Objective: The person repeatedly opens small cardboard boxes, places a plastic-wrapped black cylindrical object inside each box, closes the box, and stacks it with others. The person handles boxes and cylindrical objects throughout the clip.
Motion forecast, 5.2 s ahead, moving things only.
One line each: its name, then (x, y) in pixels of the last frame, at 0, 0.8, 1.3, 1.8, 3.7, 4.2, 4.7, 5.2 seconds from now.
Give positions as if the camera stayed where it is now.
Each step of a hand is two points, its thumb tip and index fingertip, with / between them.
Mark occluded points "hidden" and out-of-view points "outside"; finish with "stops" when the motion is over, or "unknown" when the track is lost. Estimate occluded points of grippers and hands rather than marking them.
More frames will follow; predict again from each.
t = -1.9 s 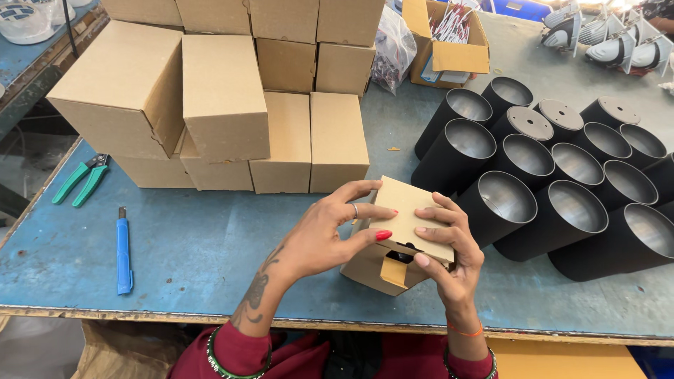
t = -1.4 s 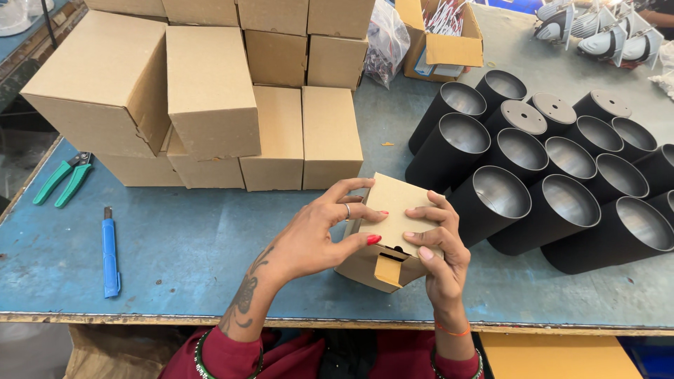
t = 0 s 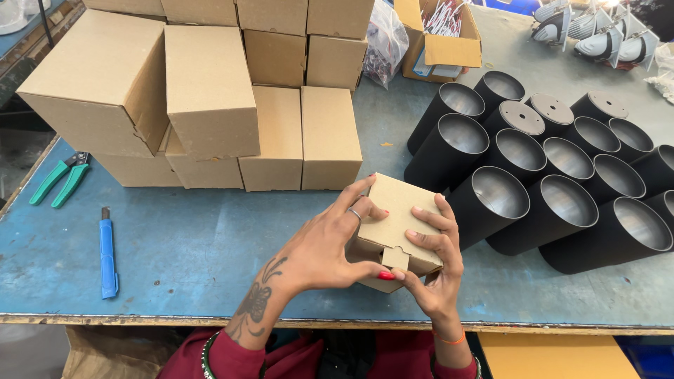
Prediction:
small brown cardboard box: (394, 232) (395, 231) (393, 235) (420, 135) (275, 96) stops
left hand: (383, 270)/(379, 214) (382, 248)/(377, 213) (389, 250)/(383, 214) (305, 158)/(309, 148) (319, 175)/(306, 140) unknown
right hand: (392, 272)/(407, 242) (400, 252)/(407, 238) (406, 257)/(411, 220) (421, 217)/(453, 150) (575, 271)/(585, 258) outside outside outside

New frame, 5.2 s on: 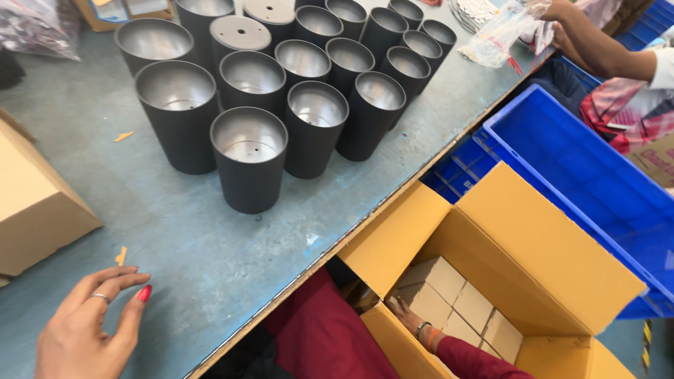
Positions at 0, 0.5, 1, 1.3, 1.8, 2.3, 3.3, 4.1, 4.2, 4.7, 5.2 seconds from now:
small brown cardboard box: (402, 307) (428, 308) (370, 306) (216, 266) (217, 249) (42, 311) (67, 292) (108, 294) (108, 289) (120, 276) (99, 306)
left hand: (142, 297)/(143, 278) (152, 303)/(154, 285) (168, 314)/(167, 286) (111, 294)/(103, 265) (203, 321)/(85, 294) outside (133, 309)/outside (145, 333)/outside (147, 332)/outside (149, 328)/outside (52, 306)/(2, 248)
right hand: (379, 325)/(363, 306) (453, 338)/(413, 299) (440, 341)/(412, 249) (235, 301)/(228, 184) (257, 244)/(257, 205) (151, 355)/(141, 319) (147, 336)/(144, 332) (65, 275)/(17, 235) (33, 205)/(10, 166) (48, 182)/(8, 184) (73, 281)/(81, 267)

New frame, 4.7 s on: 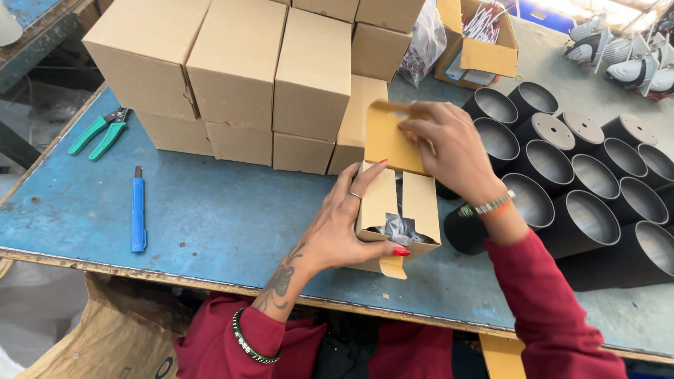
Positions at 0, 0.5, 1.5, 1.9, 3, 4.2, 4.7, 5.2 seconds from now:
small brown cardboard box: (397, 211) (396, 218) (392, 214) (403, 217) (395, 221) (388, 224) (410, 207) (363, 177)
black metal cylinder: (400, 225) (400, 225) (400, 225) (400, 225) (400, 225) (400, 209) (459, 204) (662, 208)
clear plastic bag: (397, 227) (397, 227) (397, 227) (412, 197) (404, 200) (391, 201) (413, 190) (387, 138)
left hand: (400, 253)/(384, 160) (406, 201)/(417, 159) (366, 184)/(366, 175) (378, 178)/(364, 176) (390, 211)/(389, 206) (358, 259)/(367, 196) (410, 258)/(399, 164) (366, 210)/(340, 124)
right hand: (417, 137)/(405, 127) (408, 196)/(410, 192) (393, 208)/(417, 186) (426, 178)/(438, 183) (414, 212)/(431, 203) (381, 238)/(406, 180) (446, 235)/(487, 155) (624, 249)/outside

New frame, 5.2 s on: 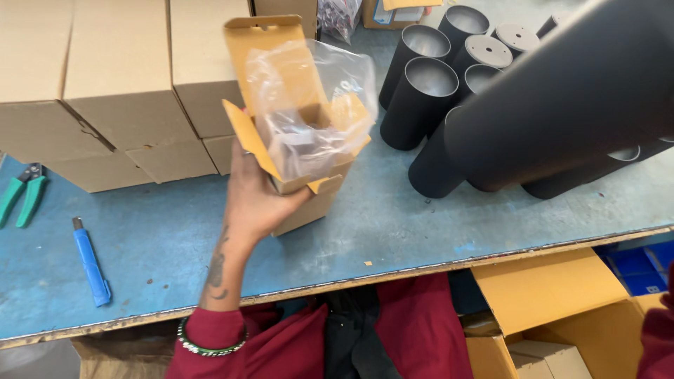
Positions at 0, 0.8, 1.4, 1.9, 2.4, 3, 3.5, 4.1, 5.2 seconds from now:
small brown cardboard box: (300, 158) (291, 167) (369, 190) (378, 186) (360, 187) (362, 192) (354, 186) stops
black metal cylinder: (563, 100) (505, 188) (513, 196) stops
clear plastic bag: (311, 111) (298, 117) (355, 153) (375, 162) (362, 189) hidden hidden hidden hidden
left hand: (315, 189)/(256, 113) (319, 194)/(275, 130) (376, 231)/(338, 146) (368, 235)/(352, 142) (346, 227)/(341, 153) (347, 227)/(332, 150) (307, 184)/(299, 156) (345, 202)/(340, 185) (346, 202)/(336, 183)
right hand: (544, 151)/(586, 36) (499, 191)/(532, 135) (369, 171)/(336, 154) (378, 207)/(373, 204) (411, 154)/(411, 119) (406, 202)/(393, 180) (381, 199)/(385, 188) (379, 208)/(384, 196) (356, 199)/(382, 196)

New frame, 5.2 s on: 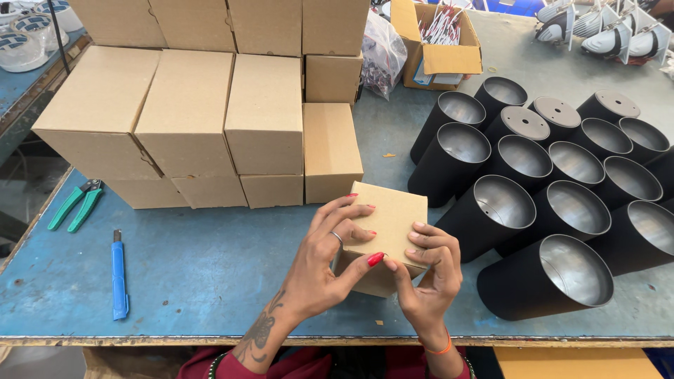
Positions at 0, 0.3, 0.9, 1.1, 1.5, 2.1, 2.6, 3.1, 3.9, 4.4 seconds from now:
small brown cardboard box: (383, 237) (382, 240) (447, 202) (412, 151) (343, 131) (335, 114) (345, 117) stops
left hand: (376, 261)/(369, 240) (373, 259)/(368, 240) (304, 209)/(324, 214) (290, 204)/(314, 206) (294, 201)/(314, 204) (303, 203)/(321, 208) (323, 198)/(337, 208) (333, 206)/(337, 217) (306, 205)/(312, 216) (322, 218)/(324, 226)
right hand: (386, 257)/(412, 258) (388, 262)/(412, 246) (431, 251)/(536, 171) (399, 215)/(498, 167) (355, 189)/(362, 153) (353, 172)/(352, 131) (561, 270)/(584, 262) outside outside outside

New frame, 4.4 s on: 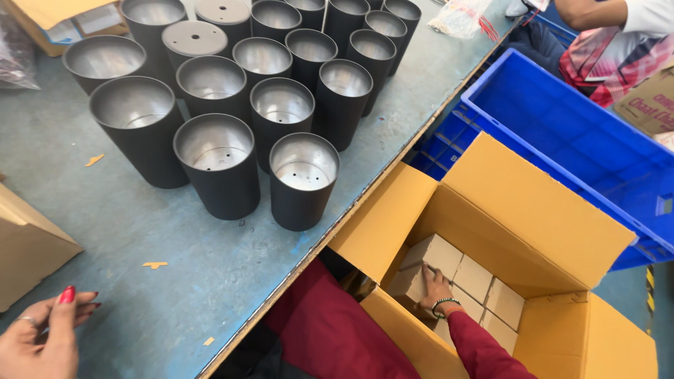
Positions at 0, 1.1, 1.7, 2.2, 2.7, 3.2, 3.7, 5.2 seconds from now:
small brown cardboard box: (417, 286) (470, 212) (360, 251) (109, 341) (123, 316) (131, 290) (127, 297) (142, 288)
left hand: (69, 298)/(88, 301) (132, 311)/(134, 306) (42, 305)/(53, 287) (4, 356)/(8, 273) (72, 328)/outside (138, 322)/outside (170, 328)/outside (176, 340)/(13, 284)
right hand: (414, 307)/(423, 255) (467, 231)/(509, 180) unknown

